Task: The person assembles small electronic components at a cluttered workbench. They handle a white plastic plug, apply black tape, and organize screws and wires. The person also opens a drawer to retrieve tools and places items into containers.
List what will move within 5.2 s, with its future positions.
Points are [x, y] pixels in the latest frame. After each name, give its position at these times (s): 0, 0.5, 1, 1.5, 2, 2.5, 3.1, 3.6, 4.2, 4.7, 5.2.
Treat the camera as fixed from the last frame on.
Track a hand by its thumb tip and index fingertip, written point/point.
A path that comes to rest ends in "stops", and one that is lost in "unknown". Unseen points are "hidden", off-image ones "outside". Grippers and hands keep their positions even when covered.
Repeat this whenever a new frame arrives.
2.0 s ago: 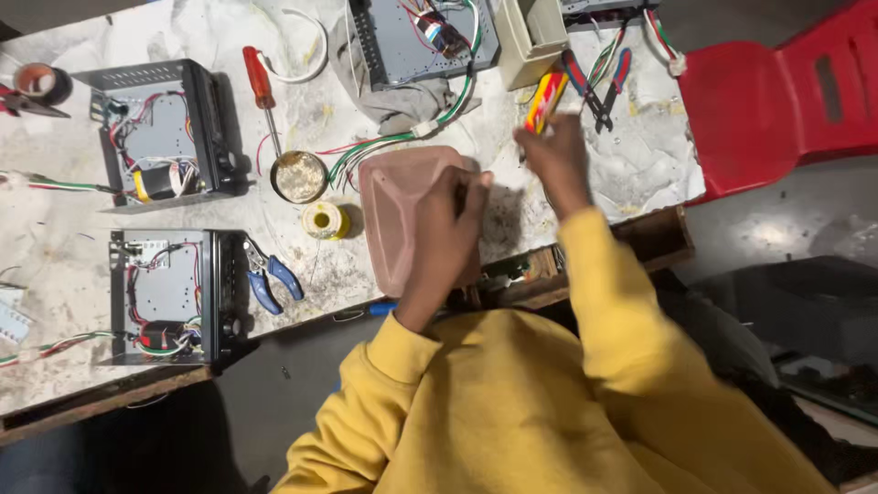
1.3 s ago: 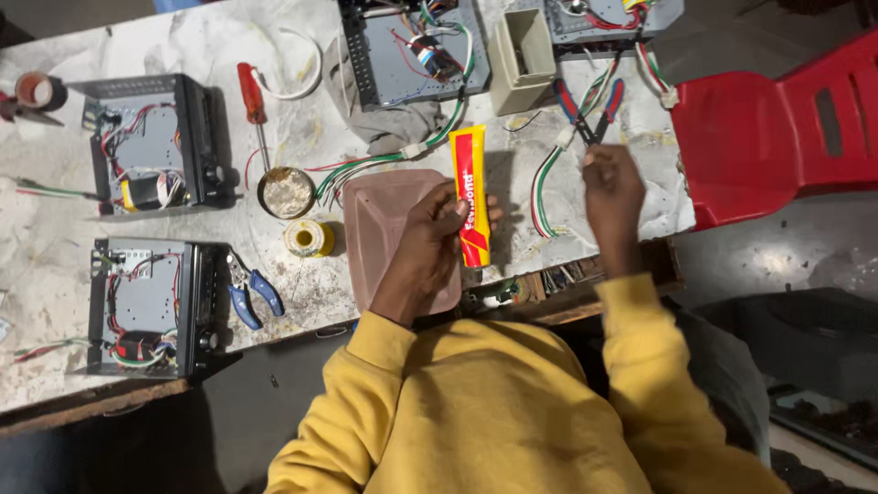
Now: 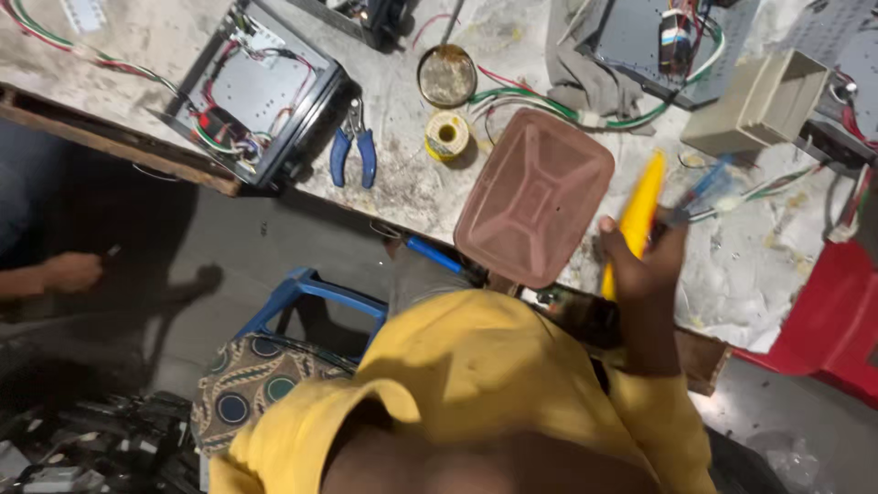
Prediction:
yellow and red glue tube: [635, 220] [557, 185] [560, 185] [547, 165] [537, 204] stops
red and blue handled cutters: [686, 203] [583, 174] [573, 175] [568, 175] [558, 182] stops
open metal chassis with red-banded coil: [258, 93] [258, 93] [258, 93] [256, 89] outside outside outside outside outside outside hidden
open metal chassis with yellow-banded coil: [844, 75] [844, 75] [844, 75] [844, 75] [844, 75] [844, 75] outside outside [268, 24] outside outside
left hand: [570, 471]/[586, 417] outside/[515, 474] [310, 203]/[315, 221] [242, 170]/[223, 142] [323, 7]/outside outside [485, 32]/[474, 11] outside [166, 84]/[201, 46] outside/[101, 9] outside
right hand: [604, 223]/[643, 210] [532, 211]/[571, 194] [531, 215]/[572, 186] [553, 169]/[595, 165] [348, 179]/[362, 164] [770, 219]/[756, 226] outside outside [368, 191]/[380, 167] [255, 76]/[239, 76] [325, 82]/[327, 92]

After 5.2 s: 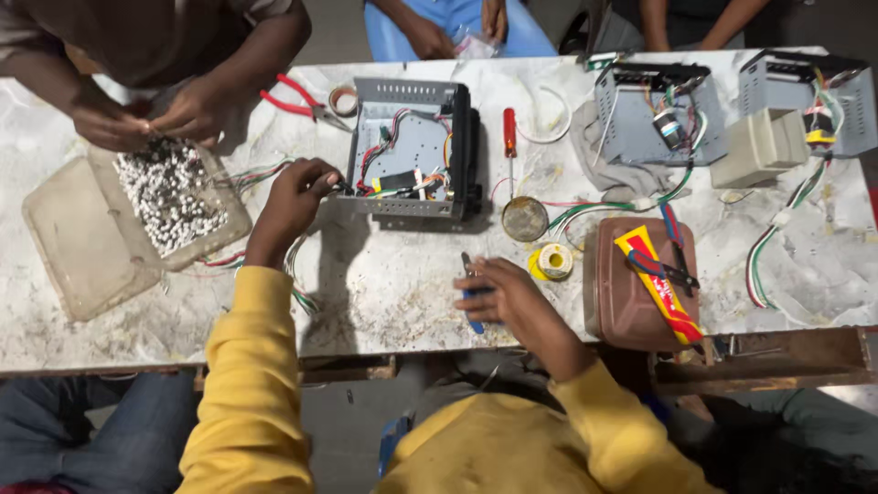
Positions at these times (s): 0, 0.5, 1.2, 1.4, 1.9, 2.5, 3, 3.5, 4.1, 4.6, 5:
open metal chassis with yellow-banded coil: [407, 148] [400, 148] [410, 145] [410, 153] [417, 142] [417, 144] [380, 235] [373, 245] [389, 245] stops
left hand: [334, 184]/[334, 186] [362, 114]/[360, 154] [360, 139]/[348, 163] [365, 148]/[358, 168] [372, 161]/[365, 170] [380, 140]/[373, 164] [341, 240]/[336, 233] [328, 248]/[331, 240] [340, 243]/[328, 257] [342, 246]/[332, 267] [326, 229]/[334, 248]
right hand: [484, 262]/[473, 267] [670, 129]/[677, 112] [461, 160]/[463, 158] [460, 155]/[455, 156] [466, 159]/[461, 148] [470, 168]/[466, 151] [437, 263]/[444, 226] [426, 280]/[426, 243] [462, 265]/[462, 243] [462, 254]/[461, 216] [406, 258]/[438, 216]

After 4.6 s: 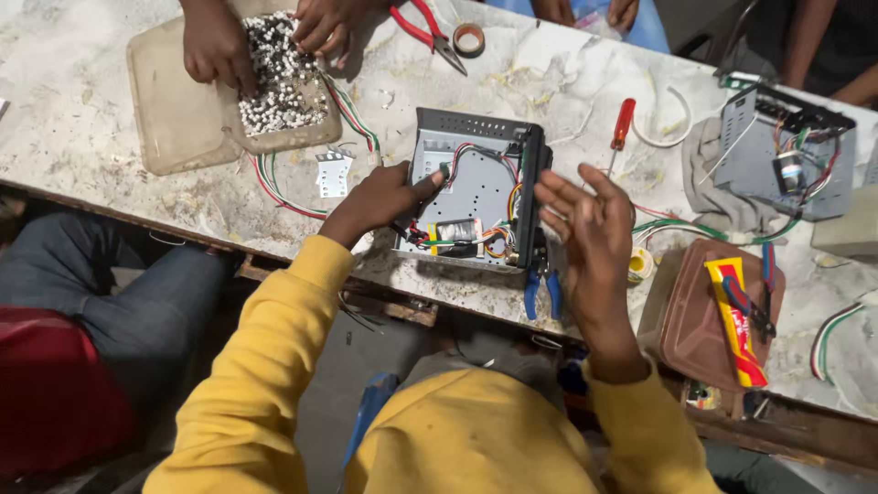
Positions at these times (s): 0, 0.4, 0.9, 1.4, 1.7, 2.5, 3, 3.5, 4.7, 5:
open metal chassis with yellow-banded coil: [473, 189] [477, 190] [492, 184] [503, 185] [500, 185] [499, 190] [498, 181] [482, 190] [472, 200] [482, 207]
left hand: [440, 176]/[413, 197] [426, 155]/[419, 180] [423, 164]/[418, 178] [346, 238]/[344, 210] [363, 226]/[388, 182] [348, 197]/[353, 182] [371, 256]/[351, 248] [381, 305]/[331, 249] [405, 169]/[403, 188] [413, 174]/[416, 196]
right hand: [587, 213]/[583, 179] [504, 207]/[544, 177] [522, 209]/[566, 173] [534, 213]/[573, 179] [534, 213]/[574, 174] [533, 218]/[570, 185] [531, 206]/[566, 176] [514, 212]/[546, 175] [544, 189]/[541, 186] [565, 192]/[532, 212]

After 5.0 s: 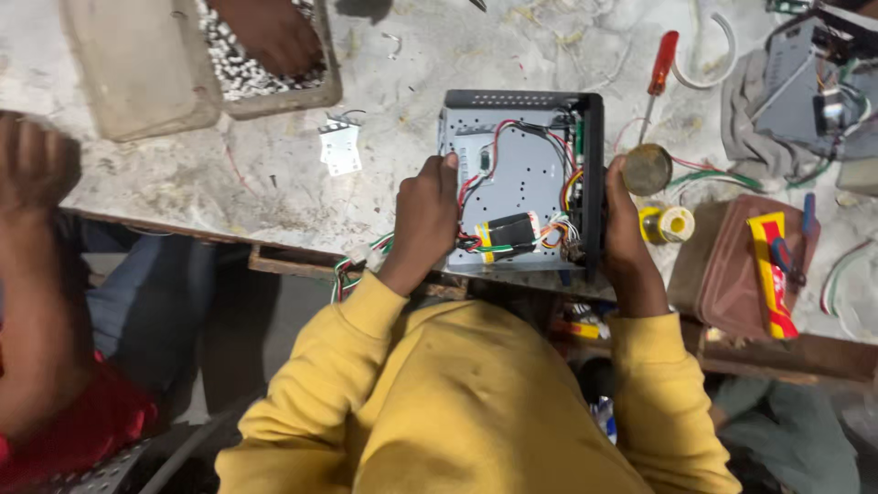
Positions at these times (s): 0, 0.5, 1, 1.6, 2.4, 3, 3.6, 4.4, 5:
open metal chassis with yellow-banded coil: [521, 181] [514, 192] [513, 189] [509, 195] [509, 195] [509, 195] [471, 172] [373, 133] [370, 134]
clear hinged plastic box of screws and spacers: [272, 55] [272, 55] [272, 55] [272, 55] [272, 55] [272, 55] [243, 30] [164, 37] [185, 43]
small perforated metal plates: [340, 147] [340, 147] [340, 147] [340, 147] [345, 156] [404, 274] [367, 194] [314, 210] [314, 200]
left hand: [453, 157]/[453, 179] [465, 184]/[446, 179] [445, 173]/[413, 171] [464, 287]/[462, 252] [332, 142]/[321, 124] [383, 250]/[369, 219] [253, 100]/[228, 122] [191, 141]/[152, 146] [183, 197]/[92, 148]
right hand: [622, 166]/[581, 187] [634, 175]/[587, 165] [664, 199]/[639, 178] [529, 302]/[541, 269] [495, 313]/[496, 299] [411, 260]/[405, 246] [363, 207]/[374, 175] [317, 261]/[305, 222] [377, 247]/[369, 225]

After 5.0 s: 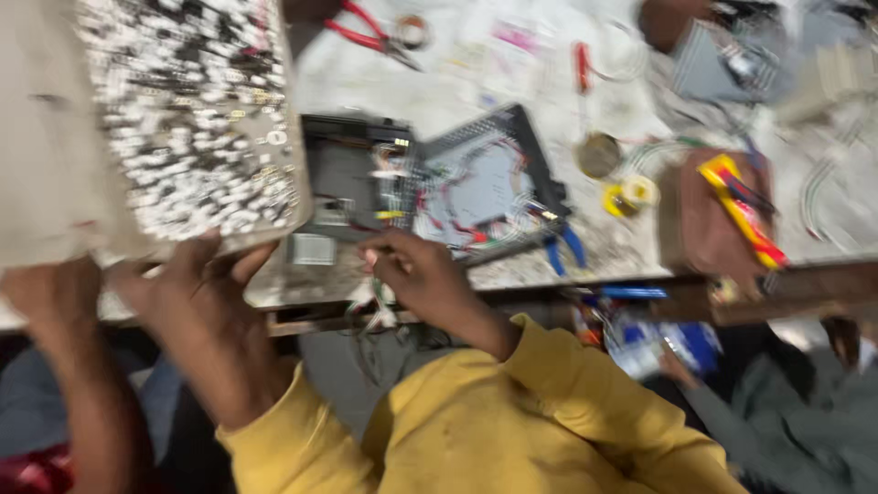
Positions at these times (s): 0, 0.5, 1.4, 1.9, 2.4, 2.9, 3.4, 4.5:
clear hinged plastic box of screws and spacers: [192, 123] [603, 298] [689, 402] [696, 406] [686, 400] [692, 404] [693, 395] [712, 394]
left hand: [205, 241]/[130, 220] [461, 377]/[419, 299] [636, 343]/[613, 286] [589, 320]/[605, 288] [624, 314]/[605, 274] [589, 332]/[636, 322] [662, 433]/[624, 338] [654, 431]/[636, 363]
right hand: [373, 260]/[364, 245] [796, 274]/[715, 234] [798, 324]/[776, 269] [859, 327]/[792, 280] [851, 314]/[785, 276] [851, 328]/[819, 286] [828, 343]/[758, 312] [762, 473]/[813, 412]

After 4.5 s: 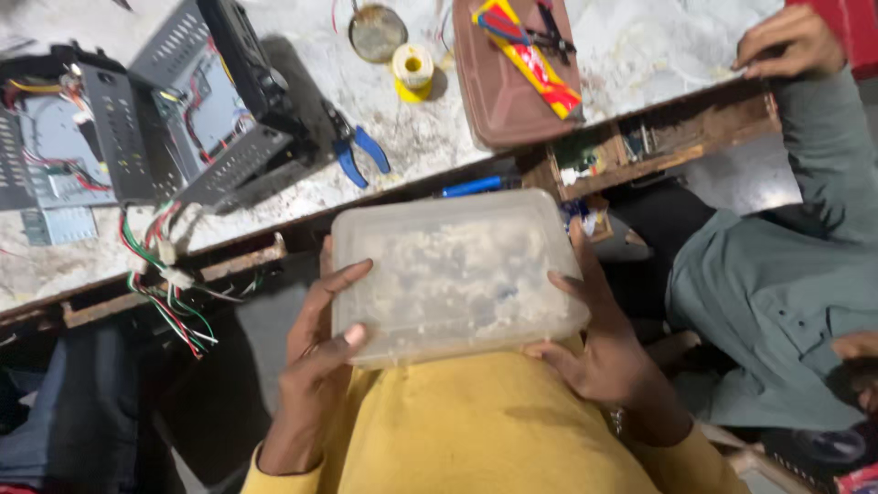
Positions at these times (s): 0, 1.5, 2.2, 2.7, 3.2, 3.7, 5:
red and blue handled cutters: [535, 27] [535, 27] [535, 27] [535, 11] [487, 29] [251, 333] [170, 389]
blue handled wire stripper: [355, 145] [355, 145] [364, 148] [359, 179] [416, 139] [269, 293] [95, 399]
yellow solder spool: [413, 73] [413, 73] [413, 73] [413, 73] [413, 73] [404, 76] [54, 358]
clear hinged plastic box of screws and spacers: [457, 279] [642, 1] [642, 1] [642, 1] [642, 1] [642, 1] hidden
wooden drawer with metal handle: [176, 285] [176, 285] [176, 285] [176, 285] [176, 285] [176, 285] [83, 367]
left hand: [360, 336]/[366, 265] [337, 221]/[337, 224] [317, 238]/[319, 239] [366, 144]/[370, 160] [393, 81]/[437, 72] [213, 255]/[225, 249] [104, 380]/[115, 375]
right hand: [527, 348]/[551, 271] [557, 142]/[560, 128] [342, 178]/[363, 126] [532, 44]/[530, 14] [454, 69]/[462, 50] [392, 83]/[395, 63] [17, 368]/[31, 357]

